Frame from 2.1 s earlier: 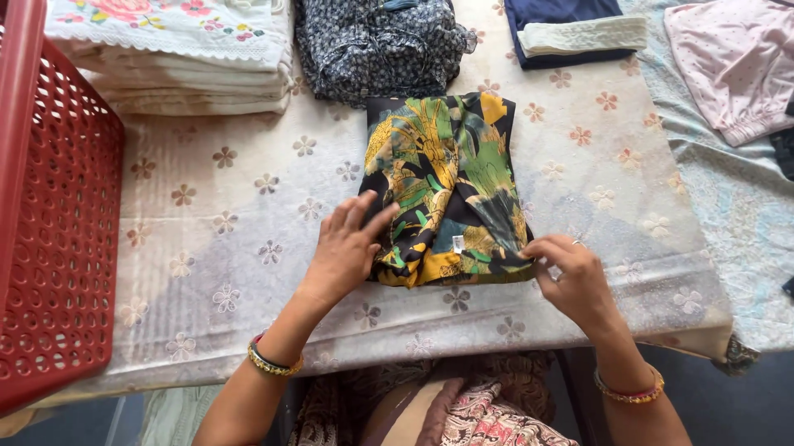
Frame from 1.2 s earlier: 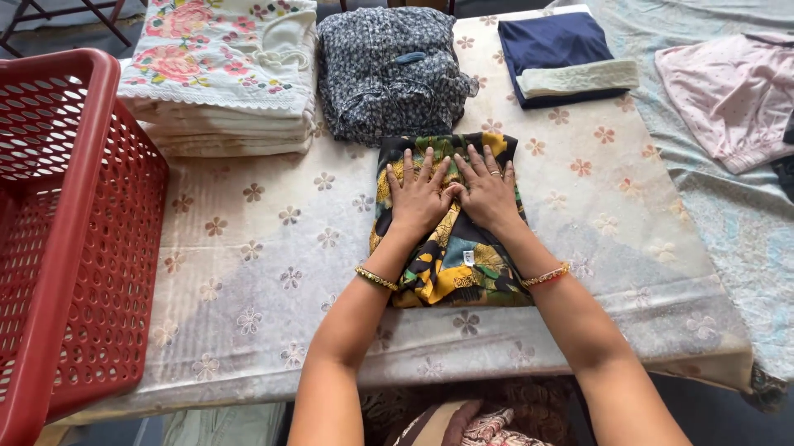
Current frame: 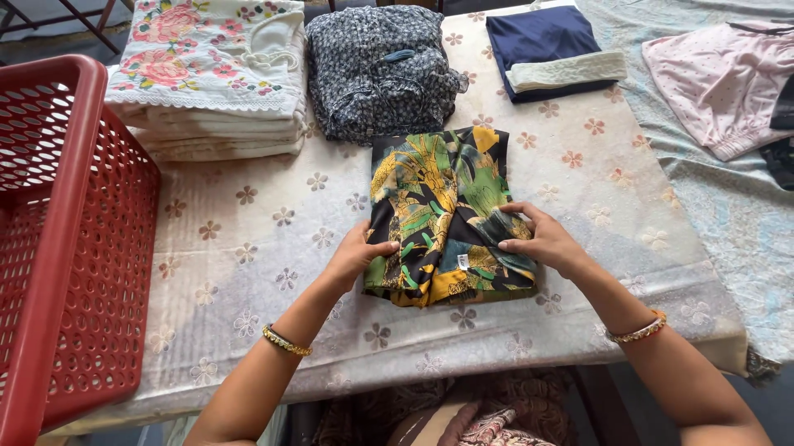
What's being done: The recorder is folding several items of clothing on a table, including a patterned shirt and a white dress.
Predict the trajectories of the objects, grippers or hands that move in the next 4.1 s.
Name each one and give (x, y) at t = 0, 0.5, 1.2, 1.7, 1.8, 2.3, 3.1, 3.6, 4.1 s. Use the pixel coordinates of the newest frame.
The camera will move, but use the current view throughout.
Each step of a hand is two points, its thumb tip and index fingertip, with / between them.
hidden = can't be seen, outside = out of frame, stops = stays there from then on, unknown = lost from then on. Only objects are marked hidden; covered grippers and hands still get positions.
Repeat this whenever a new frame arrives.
green, yellow and black patterned shirt: (447, 217) (448, 219) (445, 234) (385, 12) (386, 9) (387, 48) (392, 59) (396, 62) (392, 54)
left hand: (396, 246)/(386, 222) (395, 230)/(381, 214) (434, 237)/(429, 193) (379, 40)/outside (365, 29)/outside (356, 74)/(328, 45) (396, 44)/(387, 22) (398, 43)/(387, 21) (384, 86)/(379, 61)
right hand: (501, 246)/(502, 208) (501, 236)/(504, 194) (457, 257)/(436, 187) (406, 62)/outside (412, 47)/outside (436, 60)/(437, 17) (397, 60)/(396, 30) stops

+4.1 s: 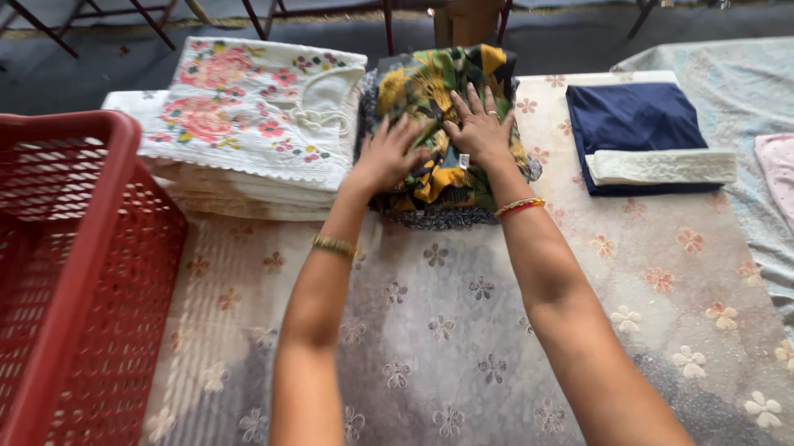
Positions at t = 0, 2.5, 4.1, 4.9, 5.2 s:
green, yellow and black patterned shirt: (442, 124) (409, 155) stops
white lace dress: hidden hidden (329, 244) (380, 206) (491, 352)
right hand: (444, 123)/(451, 88) (386, 357)/(374, 315) (367, 410)/(351, 395) unknown

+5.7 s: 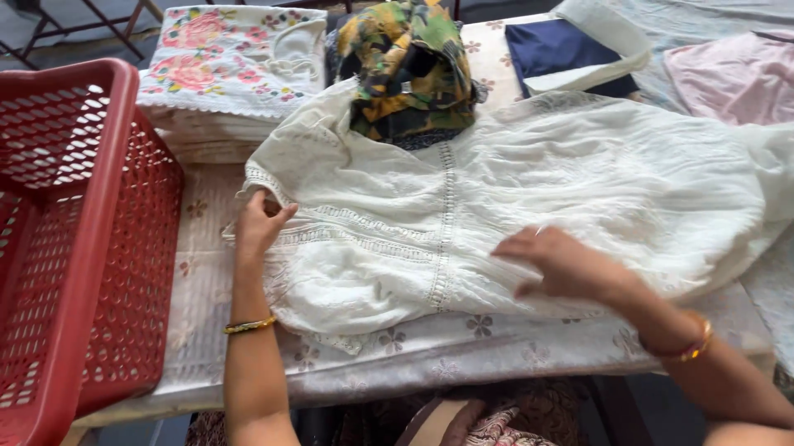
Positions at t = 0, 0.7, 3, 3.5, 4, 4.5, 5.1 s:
folded white cloth sash: (614, 56) (614, 56) (524, 100) (321, 198) (331, 167) (328, 195) (304, 190)
left hand: (294, 207)/(279, 199) (306, 217)/(282, 181) (332, 191)/(325, 177) (274, 196)/(344, 153) (300, 172)/(324, 145) (331, 179)/(326, 147) (277, 171)/(302, 155)
right hand: (514, 293)/(486, 248) (501, 264)/(486, 255) (563, 84)/(535, 59) (320, 147)/(280, 123) (329, 107)/(305, 75) (310, 156)/(289, 112) (324, 170)/(304, 165)

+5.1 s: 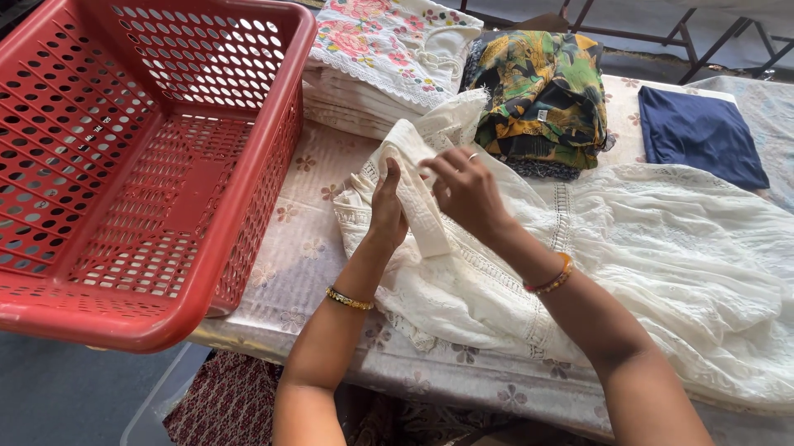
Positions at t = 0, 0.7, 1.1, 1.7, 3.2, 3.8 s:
folded white cloth sash: (416, 188) (406, 205) (418, 194) (392, 209) (300, 173) (311, 156)
left hand: (388, 162)/(410, 154) (374, 153)/(403, 143) (409, 185)/(408, 163) (376, 201)/(379, 172) (294, 202)/(299, 177) (332, 189)/(334, 163)
right hand: (437, 176)/(424, 166) (408, 219)/(414, 167) (426, 199)/(436, 160) (421, 206)/(421, 182) (459, 176)/(457, 171) (451, 183)/(447, 177)

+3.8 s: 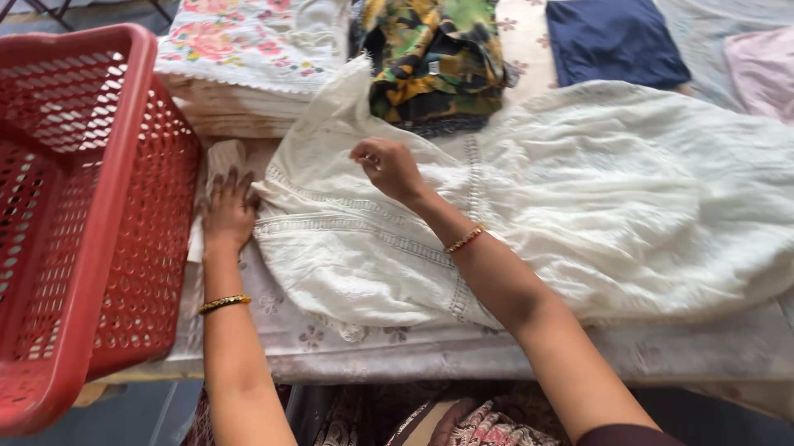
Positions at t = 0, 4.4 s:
white lace dress: (527, 211) (517, 185)
folded white cloth sash: (221, 173) (185, 222)
left hand: (255, 199)/(250, 173) (215, 208)/(219, 194)
right hand: (360, 160)/(353, 156) outside

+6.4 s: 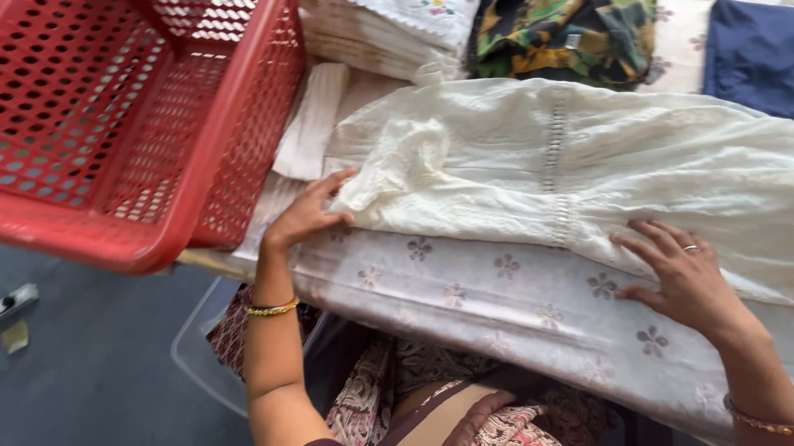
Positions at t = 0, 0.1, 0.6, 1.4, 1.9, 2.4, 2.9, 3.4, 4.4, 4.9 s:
white lace dress: (589, 173) (579, 174) (572, 179) (594, 194) (605, 204) (605, 208) (607, 226) (617, 209) (624, 206) (639, 184)
left hand: (355, 216)/(352, 170) (354, 214)/(352, 169) (335, 209)/(337, 170) (403, 95)/(392, 77) (382, 77)/(380, 72) (360, 83)/(355, 78) (359, 80)/(355, 78) (356, 78)/(352, 77) (364, 76)/(359, 76) (366, 72)/(362, 75)
right hand: (620, 286)/(620, 236) (618, 268)/(616, 232) (623, 272)/(621, 245) (637, 126)/(633, 112) (642, 164)/(644, 166) (630, 159)/(626, 147) (632, 218)/(641, 213) (767, 191)/outside outside outside

